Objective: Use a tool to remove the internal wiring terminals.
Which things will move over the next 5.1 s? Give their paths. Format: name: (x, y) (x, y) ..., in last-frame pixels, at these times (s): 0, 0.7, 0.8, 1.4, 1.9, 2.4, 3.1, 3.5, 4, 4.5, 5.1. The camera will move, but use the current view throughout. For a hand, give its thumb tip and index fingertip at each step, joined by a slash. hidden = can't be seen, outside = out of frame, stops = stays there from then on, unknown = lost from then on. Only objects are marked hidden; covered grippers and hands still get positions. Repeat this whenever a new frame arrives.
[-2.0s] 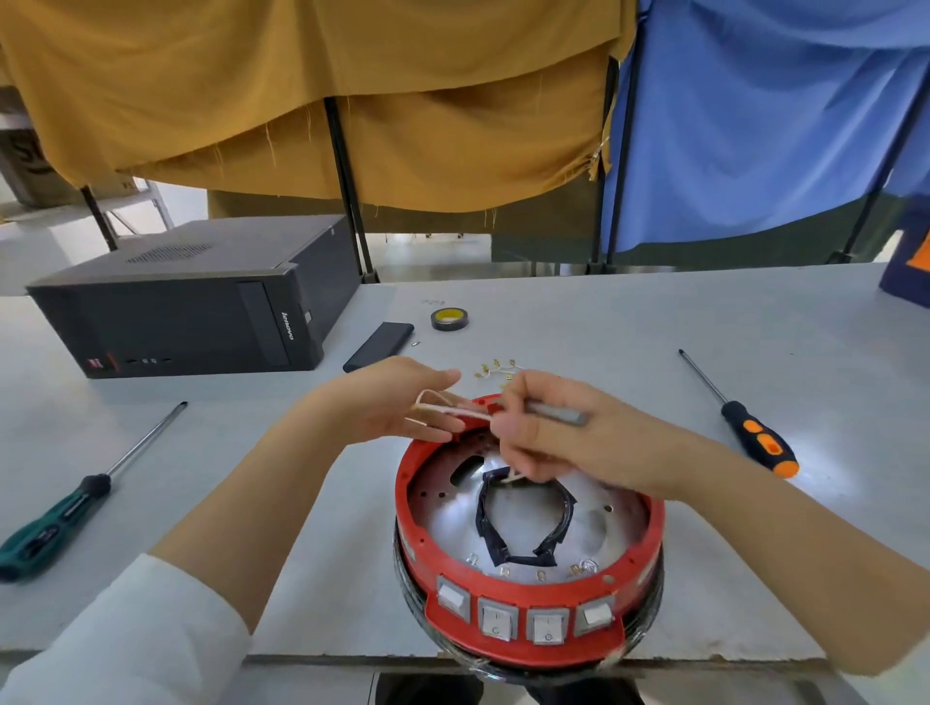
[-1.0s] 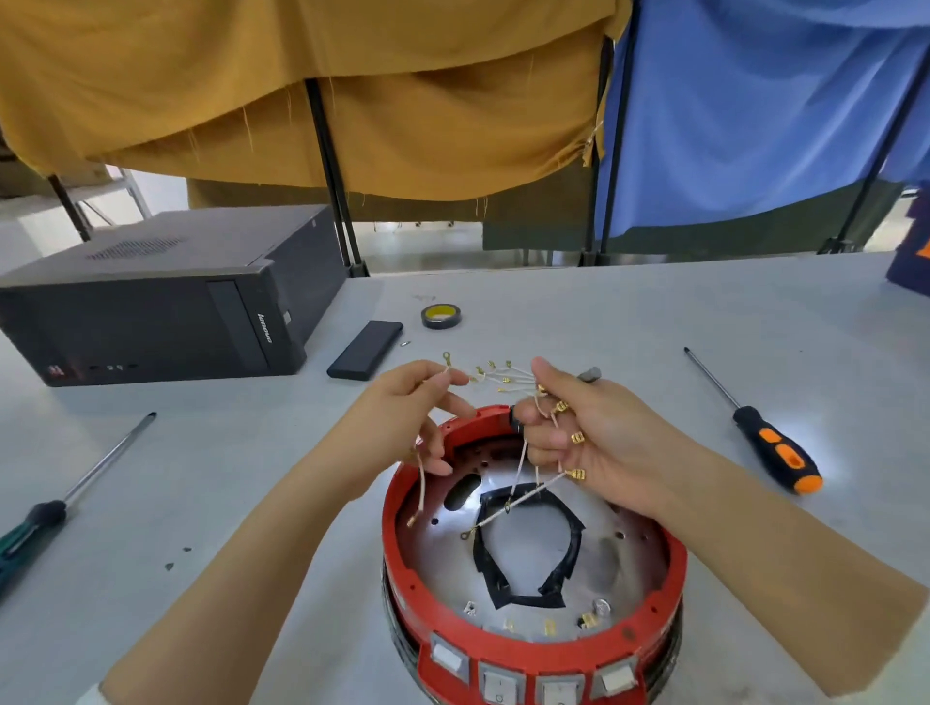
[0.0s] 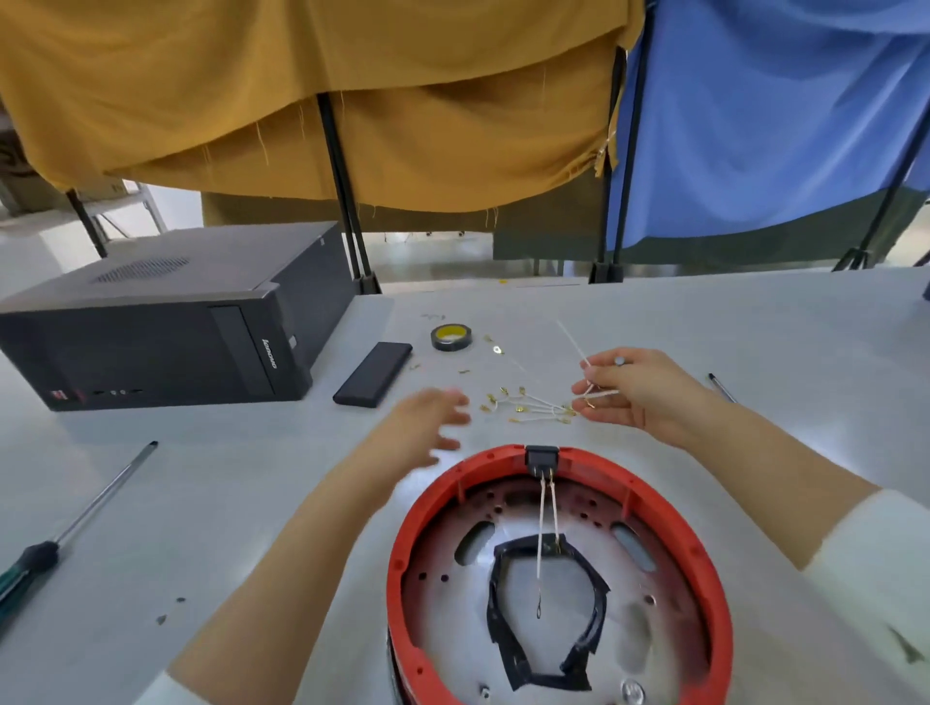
slim gray metal screwdriver: (619, 362) (589, 366) (597, 366) (576, 413) (557, 426) (561, 411) (571, 435) (530, 565) (601, 442) (550, 379) (581, 401)
white wire with ring terminal: (541, 541) (541, 541) (541, 541) (541, 541) (541, 541) (541, 541) (541, 541) (544, 633) (542, 524) (528, 391) hidden
left hand: (459, 386)/(477, 401) (519, 438)/(519, 453) (517, 439)/(525, 443) (518, 437)/(531, 440) (520, 436)/(517, 456) (516, 434)/(529, 433) (511, 437)/(524, 459) (513, 433)/(525, 442) (514, 435)/(526, 449) (514, 434)/(529, 448) (532, 438)/(531, 432)
right hand: (583, 376)/(578, 372) (568, 350)/(566, 360) (561, 336)/(541, 368) (536, 411)/(566, 431) (528, 422)/(561, 438) (535, 418)/(563, 425) (509, 435)/(528, 470) (537, 544)/(535, 530) (525, 459)/(578, 447) (529, 380)/(552, 382) (553, 369)/(562, 414)

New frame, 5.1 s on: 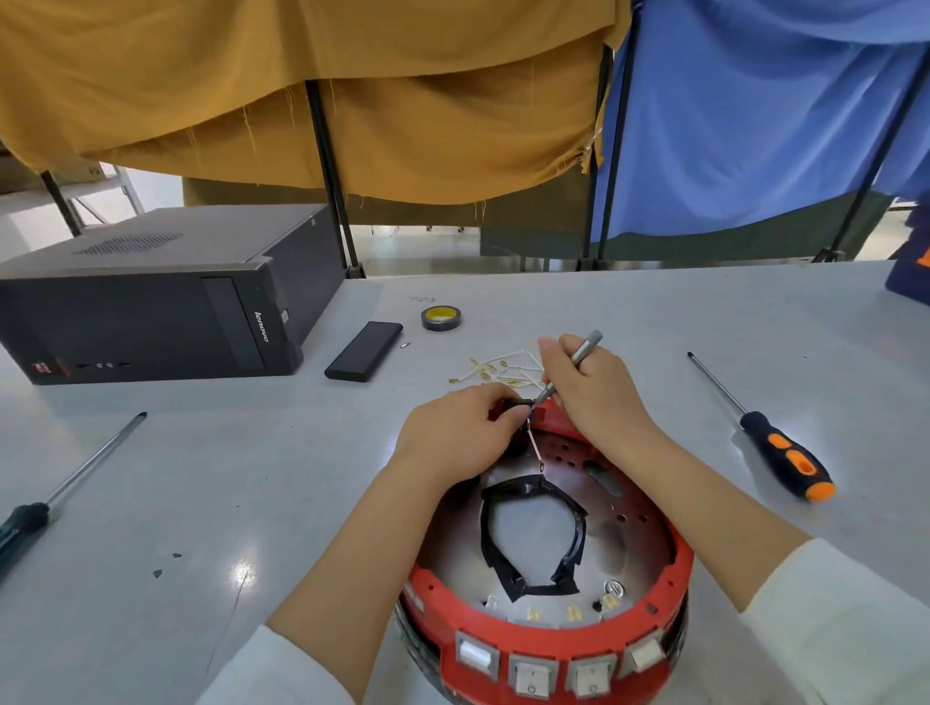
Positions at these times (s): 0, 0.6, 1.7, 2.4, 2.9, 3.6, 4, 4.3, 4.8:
slim gray metal screwdriver: (570, 365) (562, 373) (563, 377) (553, 364) (557, 363) (548, 365) (540, 359) (548, 361) (536, 362)
left hand: (523, 401)/(521, 398) (515, 414)/(520, 393) (515, 412)/(521, 386) (514, 414)/(517, 394) (540, 423)/(521, 400) (539, 423)/(523, 398) (540, 424)/(521, 398) (513, 426)/(519, 396) (528, 438)/(517, 394)
right hand: (543, 335)/(551, 379) (523, 350)/(564, 388) (518, 366)/(559, 392) (530, 367)/(555, 382) (531, 346)/(557, 381) (522, 352)/(550, 385) (524, 355)/(541, 374) (532, 342)/(549, 379) (524, 355)/(536, 376)

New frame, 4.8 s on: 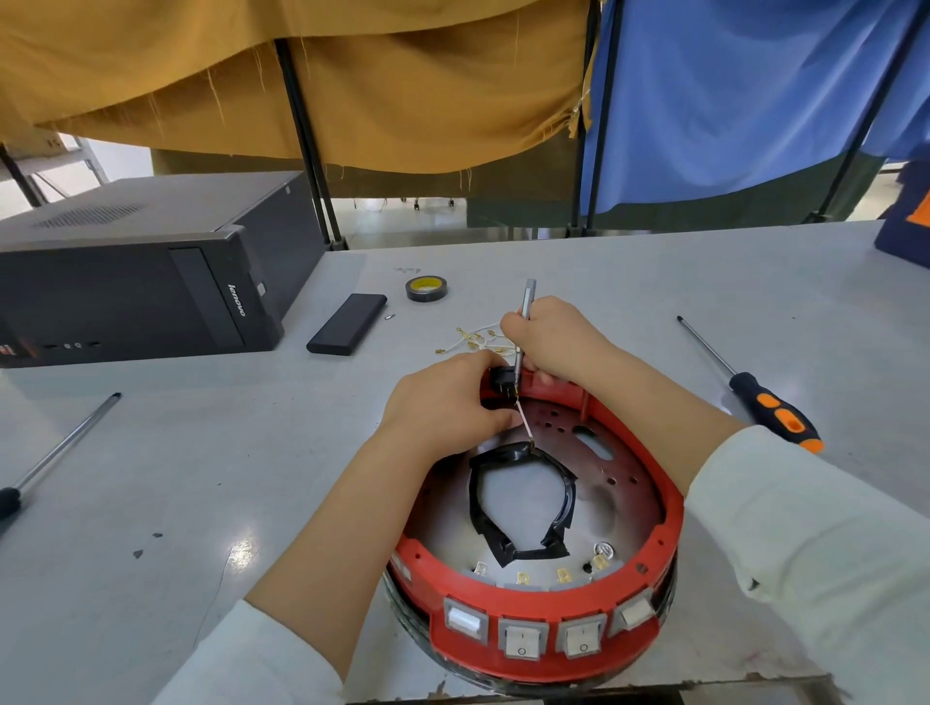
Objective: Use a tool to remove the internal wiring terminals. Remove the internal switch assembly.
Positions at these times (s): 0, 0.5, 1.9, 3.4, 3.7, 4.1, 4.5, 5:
round red and steel cooker base: (530, 517) (531, 518) (536, 513) (525, 517) (521, 515) (535, 533) stops
slim gray metal screwdriver: (523, 327) (546, 316) (553, 326) (629, 399) hidden hidden hidden (608, 376)
black power socket: (503, 378) (503, 378) (503, 378) (503, 378) (503, 378) (503, 378) (486, 390) (482, 393)
short white wire with ring terminal: (525, 420) (525, 420) (535, 353) hidden hidden hidden hidden hidden
left hand: (517, 405)/(505, 361) (510, 406)/(500, 364) (495, 386)/(505, 367) (486, 391)/(503, 357) (472, 375)/(478, 339) (454, 401)/(467, 389) (466, 399)/(468, 386) (464, 395)/(468, 383)
right hand: (511, 321)/(523, 342) (495, 309)/(515, 331) (539, 348)/(547, 328) (600, 347)/(600, 352) (512, 381)/(507, 352) (511, 408)/(513, 379) (476, 395)/(483, 368) (476, 389)/(486, 368)

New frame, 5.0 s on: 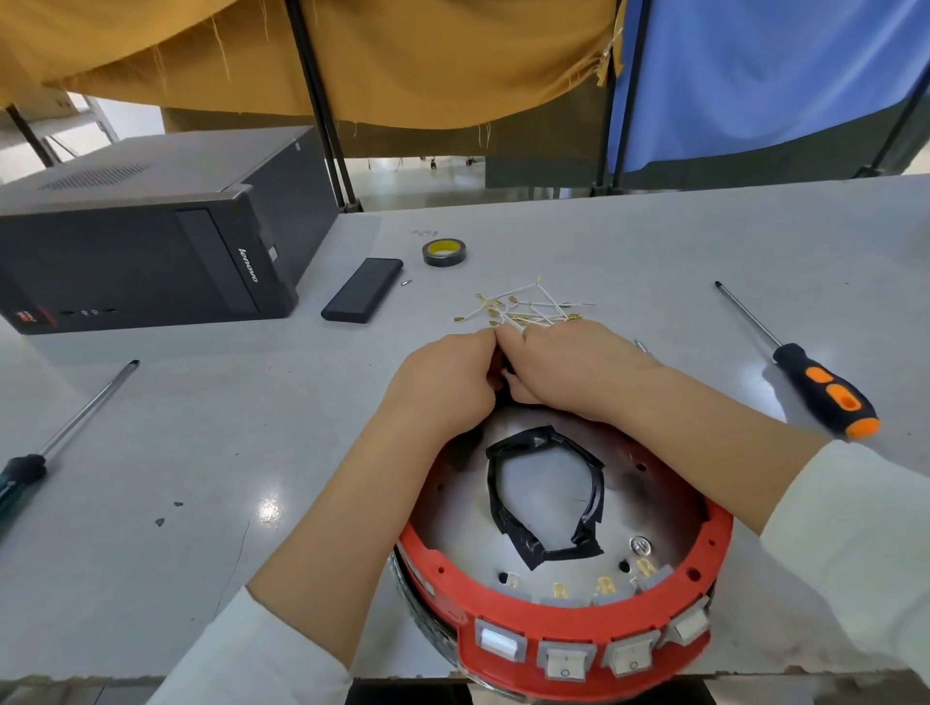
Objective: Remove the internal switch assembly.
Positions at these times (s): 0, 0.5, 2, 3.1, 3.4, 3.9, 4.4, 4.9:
round red and steel cooker base: (558, 516) (560, 518) (548, 509) (557, 513) (551, 505) (538, 498) stops
black power socket: (504, 365) (520, 357) (526, 353) (514, 351) (535, 355) (526, 351) (516, 347) (511, 341)
left hand: (486, 367)/(489, 354) (507, 374)/(504, 341) (522, 363)/(507, 336) (487, 363)/(499, 343) (539, 360)/(525, 330) (535, 346)/(530, 321) (502, 361)/(500, 338) (474, 354)/(495, 336)
right hand: (498, 360)/(508, 338) (504, 372)/(529, 343) (542, 360)/(531, 336) (498, 364)/(521, 333) (552, 363)/(549, 353) (560, 356)/(548, 351) (505, 367)/(515, 323) (498, 337)/(520, 312)

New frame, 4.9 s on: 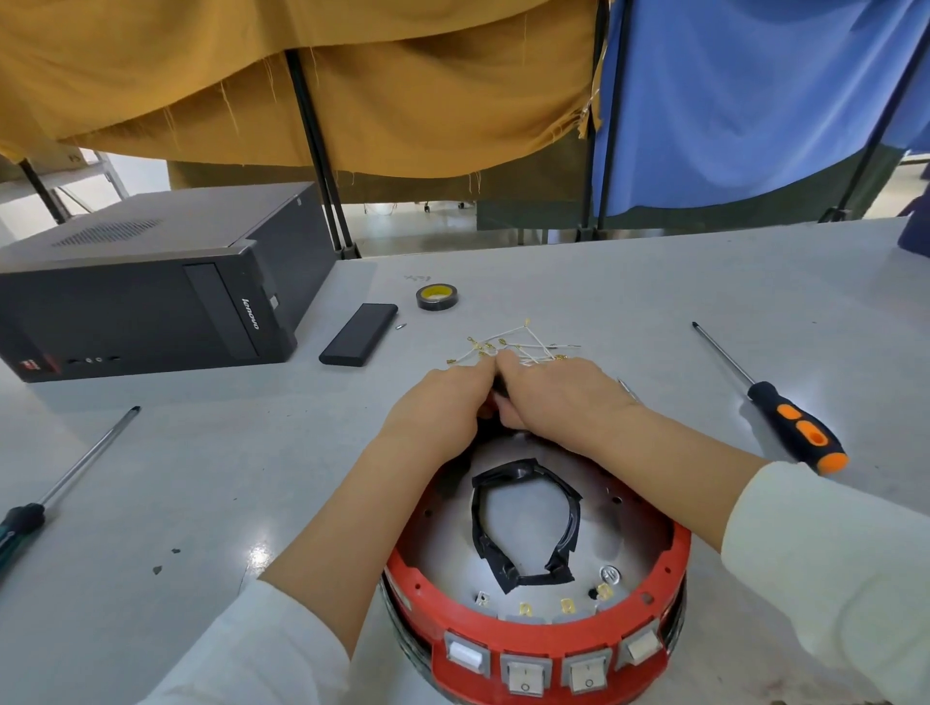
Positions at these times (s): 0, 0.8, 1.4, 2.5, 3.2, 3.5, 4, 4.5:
round red and steel cooker base: (535, 542) (545, 530) (543, 538) (546, 564) (556, 557) (559, 556) (540, 571) (540, 575)
black power socket: (500, 384) (535, 354) hidden (493, 387) stops
gray rocker switch: (641, 644) (641, 644) (641, 644) (641, 644) (524, 429) (516, 421) (510, 442) (510, 444)
left hand: (465, 397)/(485, 379) (494, 396)/(494, 390) (478, 406)/(497, 387) (438, 433)/(446, 363) (495, 411)/(494, 408) (491, 411)/(491, 401) (479, 432)/(481, 407) (482, 433)/(487, 408)
right hand: (487, 380)/(507, 356) (536, 369)/(522, 352) (506, 380)/(484, 367) (536, 409)/(526, 383) (524, 404)/(517, 386) (521, 402)/(510, 382) (515, 428)/(504, 398) (522, 431)/(511, 399)

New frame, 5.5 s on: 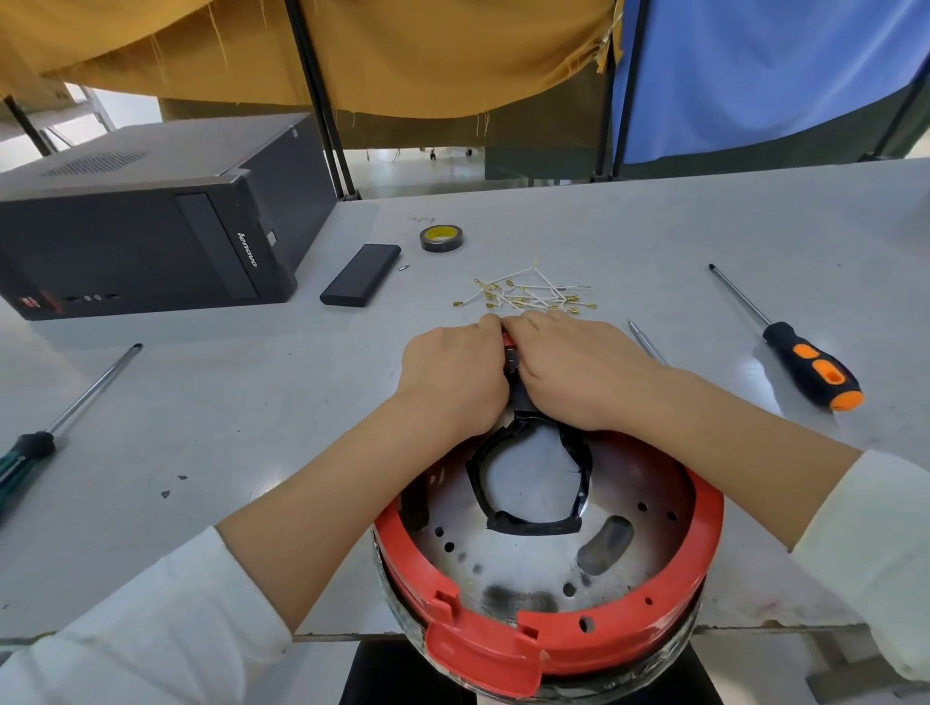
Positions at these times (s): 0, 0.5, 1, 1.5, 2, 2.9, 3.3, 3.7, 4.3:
round red and steel cooker base: (545, 504) (543, 502) (544, 503) (544, 508) (546, 504) (558, 493) stops
gray rocker switch: (511, 360) (509, 361) (509, 362) (508, 344) (506, 324) (529, 316) (497, 314) (526, 322) (526, 322)
pile of white wires with brass terminals: (526, 294) (526, 294) (526, 294) (526, 294) (526, 294) (526, 294) (526, 294) (502, 283) (512, 268)
left hand: (483, 354)/(488, 339) (480, 356)/(486, 336) (476, 360)/(485, 338) (483, 357)/(489, 329) (485, 355)/(493, 288) (490, 344)/(481, 352) stops
right hand: (514, 350)/(500, 328) (516, 351)/(497, 327) (520, 364)/(505, 327) (515, 357)/(509, 325) (507, 313)/(497, 336) (520, 337)/(516, 313) (485, 341)/(479, 326) (513, 300)/(512, 282) (528, 294)/(529, 289)

